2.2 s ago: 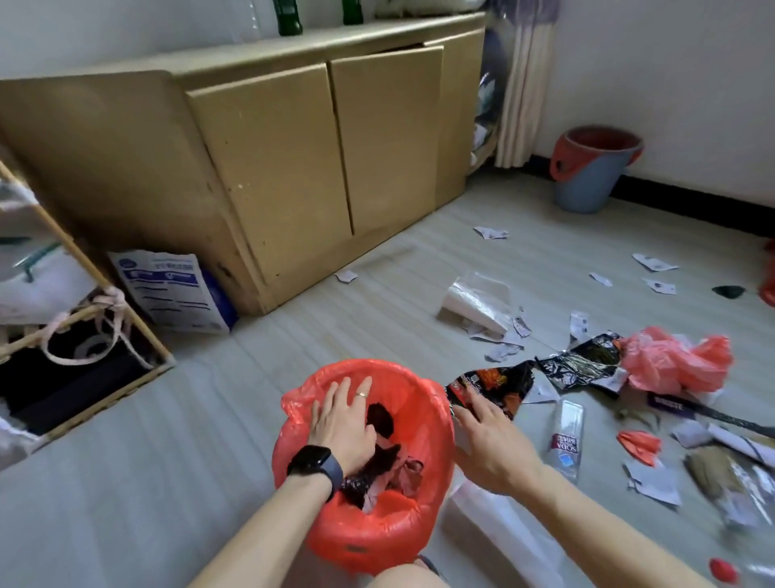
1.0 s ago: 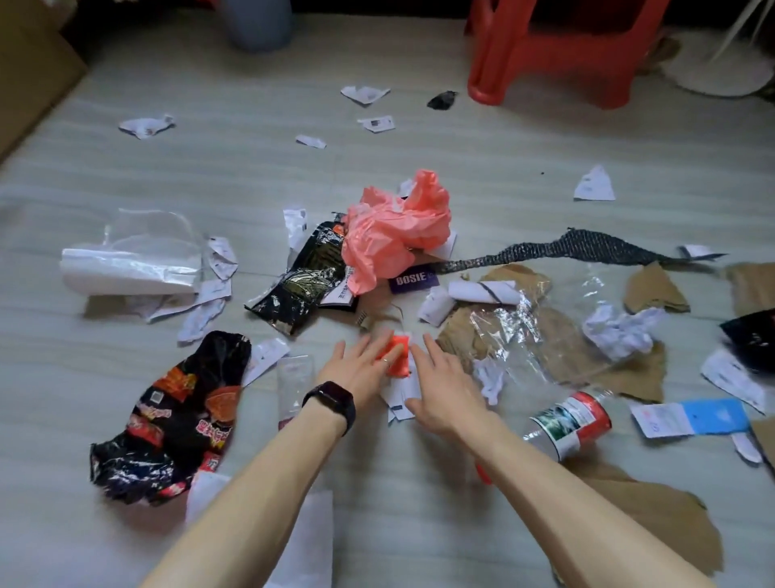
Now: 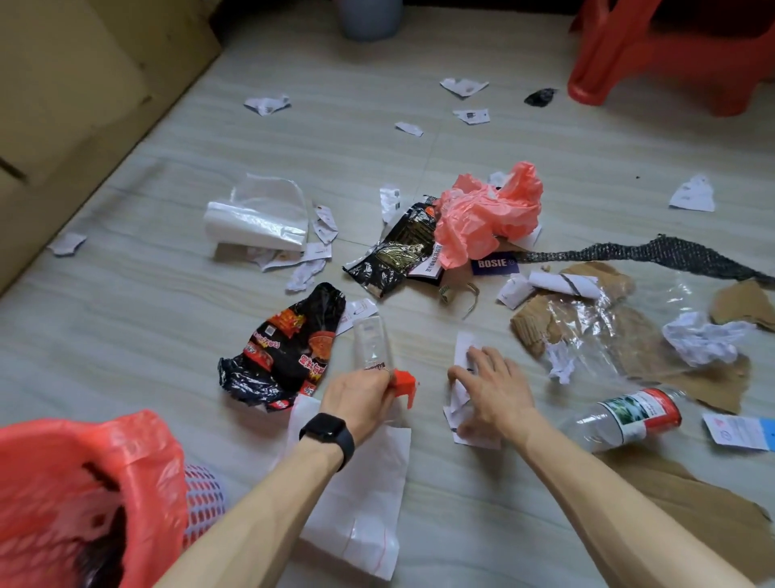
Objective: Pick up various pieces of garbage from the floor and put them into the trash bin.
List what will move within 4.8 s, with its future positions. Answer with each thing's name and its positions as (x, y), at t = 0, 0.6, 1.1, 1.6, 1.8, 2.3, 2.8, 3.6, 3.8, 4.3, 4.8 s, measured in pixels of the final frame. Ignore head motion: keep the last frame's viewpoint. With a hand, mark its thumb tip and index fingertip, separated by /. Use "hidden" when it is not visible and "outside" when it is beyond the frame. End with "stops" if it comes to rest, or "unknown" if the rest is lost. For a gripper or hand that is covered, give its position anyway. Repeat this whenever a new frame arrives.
small red plastic scrap: (403, 386) (383, 367) (101, 390) (112, 543) (112, 543) (112, 543) (112, 543) (112, 543) (112, 543) (112, 543) hidden
torn white paper piece: (463, 394) (461, 427) (221, 346) (170, 525) (170, 525) (170, 525) (170, 525) (170, 525) (170, 525) hidden hidden
black and orange noodle wrapper: (285, 349) (285, 349) (285, 349) (285, 349) (285, 349) (285, 349) (282, 348) (186, 282) (39, 304) outside (84, 458)
white printed paper scrap: (357, 313) (357, 313) (357, 313) (357, 313) (357, 313) (357, 313) (357, 313) (271, 273) (112, 321) outside hidden
left hand: (399, 381)/(395, 375) (373, 371)/(360, 362) outside outside outside (122, 420)/(120, 358) (319, 326)/(282, 301) (184, 280)/(188, 257) (34, 308)/(36, 274) outside (95, 423)/(56, 266)
right hand: (454, 425)/(452, 373) (470, 444)/(462, 442) (71, 434)/(111, 431) outside/(42, 501) outside/(81, 488) (279, 419)/(278, 380) (337, 317)/(347, 296) (292, 281)/(300, 280) (146, 331)/(164, 314) outside (127, 485)/(103, 309)

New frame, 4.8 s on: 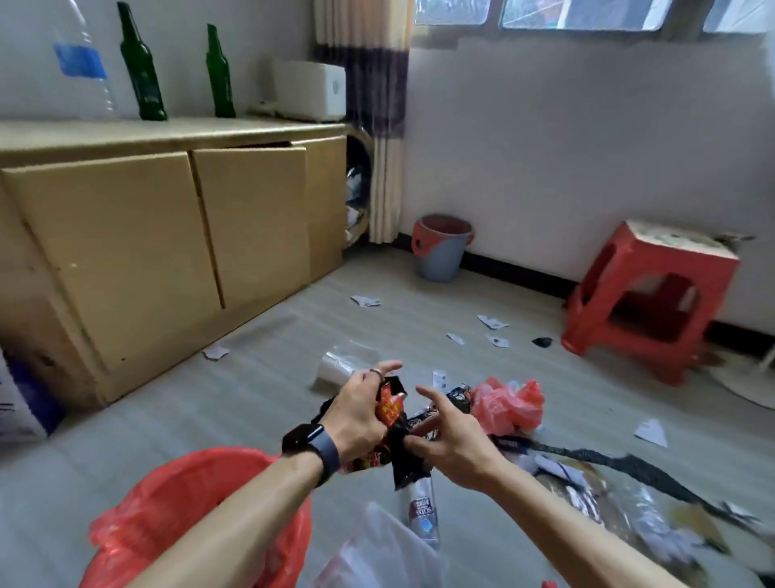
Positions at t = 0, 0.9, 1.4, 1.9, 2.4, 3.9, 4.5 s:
black and orange noodle wrapper: (390, 430) (426, 423) (416, 429) (428, 411) (393, 407) (236, 563) (237, 530)
left hand: (390, 421)/(403, 368) (427, 425)/(407, 384) (407, 430)/(405, 416) (410, 396)/(414, 400) (398, 408)/(390, 388) outside/(265, 535) (265, 462)/(266, 444)
right hand: (405, 442)/(410, 383) (427, 421)/(441, 426) (421, 405)/(414, 403) (434, 403)/(432, 406) (404, 423)/(402, 396) (287, 525)/(288, 456) (314, 473)/(317, 451)

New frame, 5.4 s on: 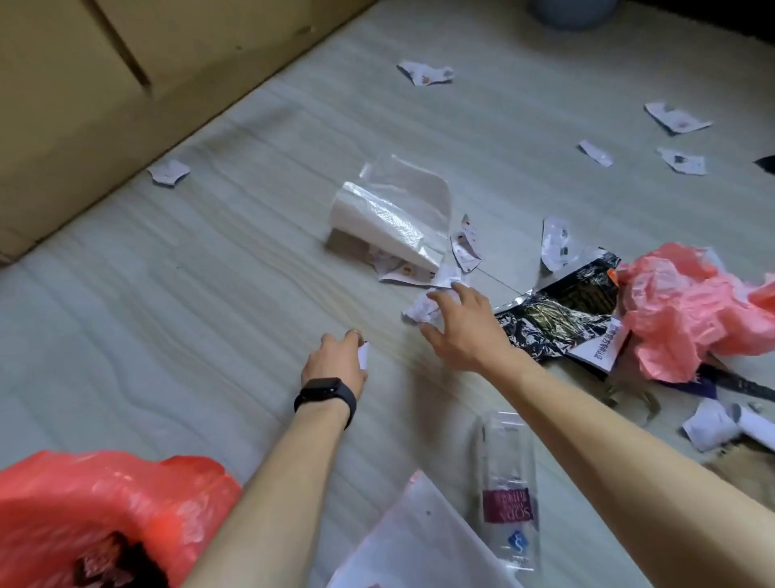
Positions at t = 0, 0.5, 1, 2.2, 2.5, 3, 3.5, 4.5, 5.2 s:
trash bin with red liner: (109, 524) (109, 524) (109, 524) outside outside outside stops
small folded white paper scrap: (362, 355) (361, 358) (285, 395) hidden hidden hidden hidden hidden hidden
bunch of torn white paper scraps: (426, 303) (405, 314) (496, 421) (91, 579) (91, 579) (91, 579) (91, 579) (91, 579) hidden
black and gold foil wrapper: (559, 313) (559, 313) (559, 313) (559, 313) (559, 313) (559, 313) (559, 313) (528, 288) (113, 448)
translucent white plastic bag: (418, 543) (418, 543) (418, 543) (418, 543) (418, 543) (418, 543) (418, 543) (366, 583) outside
left hand: (361, 363)/(358, 343) (358, 364)/(357, 344) (301, 402)/(294, 353) outside outside outside (433, 524)/(437, 443) (357, 506)/(371, 470) outside
right hand: (423, 322)/(434, 292) (432, 331)/(431, 329) (481, 429)/(492, 437) outside outside/(195, 486) (230, 540)/(272, 456) (576, 433)/(588, 388) (559, 324)/(551, 323) outside

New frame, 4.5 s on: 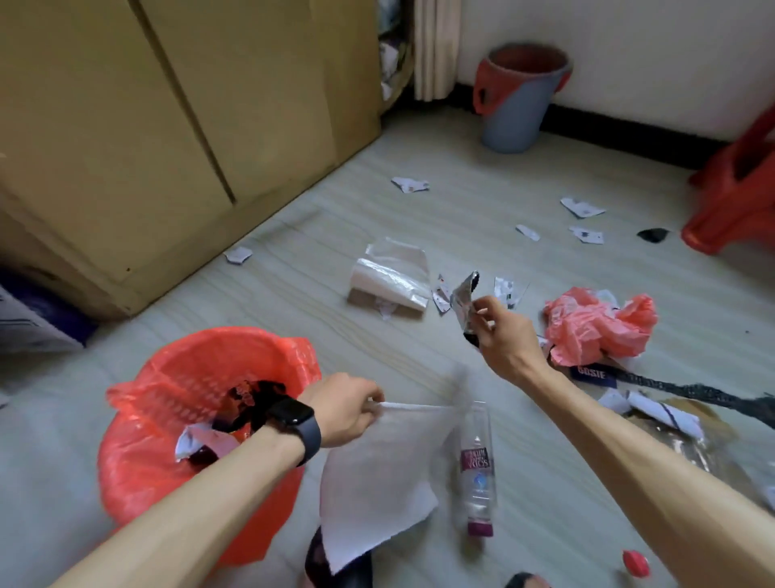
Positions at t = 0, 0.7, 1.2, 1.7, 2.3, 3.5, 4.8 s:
black and gold foil wrapper: (466, 306) (241, 395) (246, 411) (271, 422) stops
translucent white plastic bag: (381, 475) (219, 582) (196, 568) (337, 348) (451, 297) (525, 523) (549, 480)
left hand: (377, 405)/(382, 396) (150, 514)/(170, 493) (148, 477)/(164, 455) (282, 240)/(264, 227) (377, 298)/(321, 249) (440, 339)/(432, 308) (384, 298)/(402, 294)
right hand: (470, 313)/(468, 314) (244, 457)/(254, 447) (210, 431)/(210, 422) (451, 304)/(502, 231) (600, 312)/(588, 310) (653, 352)/(634, 326) (666, 355)/(669, 349)

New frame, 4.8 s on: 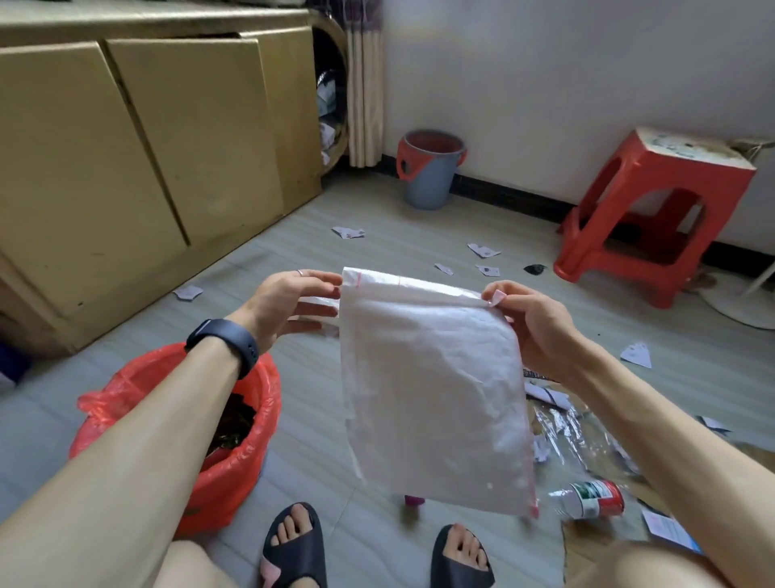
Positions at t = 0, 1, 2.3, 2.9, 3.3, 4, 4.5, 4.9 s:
translucent white plastic bag: (436, 388) (407, 385) (408, 354) (396, 350) (402, 331) (389, 316) (391, 313) (379, 310)
left hand: (333, 283)/(344, 283) (342, 300)/(349, 292) (337, 302)/(330, 277) (343, 308)/(334, 290) (341, 301)/(342, 293) (340, 299)/(331, 287) (330, 287)/(338, 302) (319, 312)/(324, 293)
right hand: (490, 309)/(486, 301) (455, 305)/(457, 302) (464, 311)/(450, 297) (454, 313)/(446, 300) (460, 312)/(459, 281) (453, 309)/(444, 304) (452, 318)/(440, 302) (444, 307)/(441, 314)

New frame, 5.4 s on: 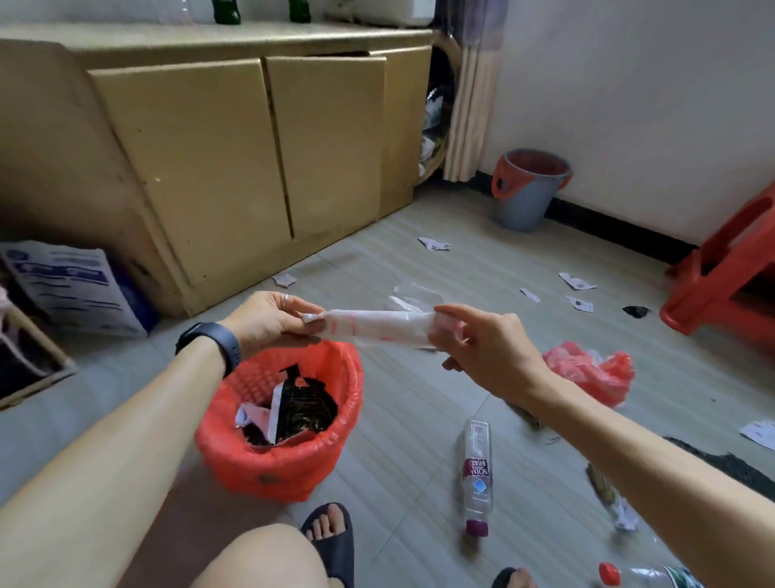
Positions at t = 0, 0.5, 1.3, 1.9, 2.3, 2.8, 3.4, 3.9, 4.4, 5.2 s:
translucent white plastic bag: (381, 327) (320, 361) (318, 394) (318, 394) hidden hidden hidden hidden hidden hidden
small white paper scrap: hidden hidden (404, 336) (404, 336) (404, 336) (411, 339) (415, 350) (416, 348) (419, 340) hidden
pointed printed paper scrap: hidden (452, 336) (452, 336) (452, 336) (452, 336) (452, 336) (454, 369) (497, 342) (447, 381) (289, 423)
white printed paper strip: hidden (505, 339) (505, 339) (505, 339) (505, 339) (505, 339) (505, 339) (507, 331) (460, 360) (281, 393)
left hand: (324, 329)/(324, 319) (278, 403)/(289, 377) (293, 435)/(286, 406) (335, 329)/(341, 311) (400, 338)/(403, 325) (409, 344)/(412, 328) (414, 344)/(407, 350) (418, 343)/(408, 347) (421, 337)/(409, 346) (249, 407)/(250, 390)
right hand: (438, 329)/(432, 315) (343, 340)/(351, 342) (310, 393)/(307, 361) (381, 353)/(384, 329) (464, 366)/(466, 354) (452, 341)/(452, 324) (452, 373)/(456, 350) (504, 328)/(516, 324) (460, 364)/(465, 369) (292, 372)/(308, 347)

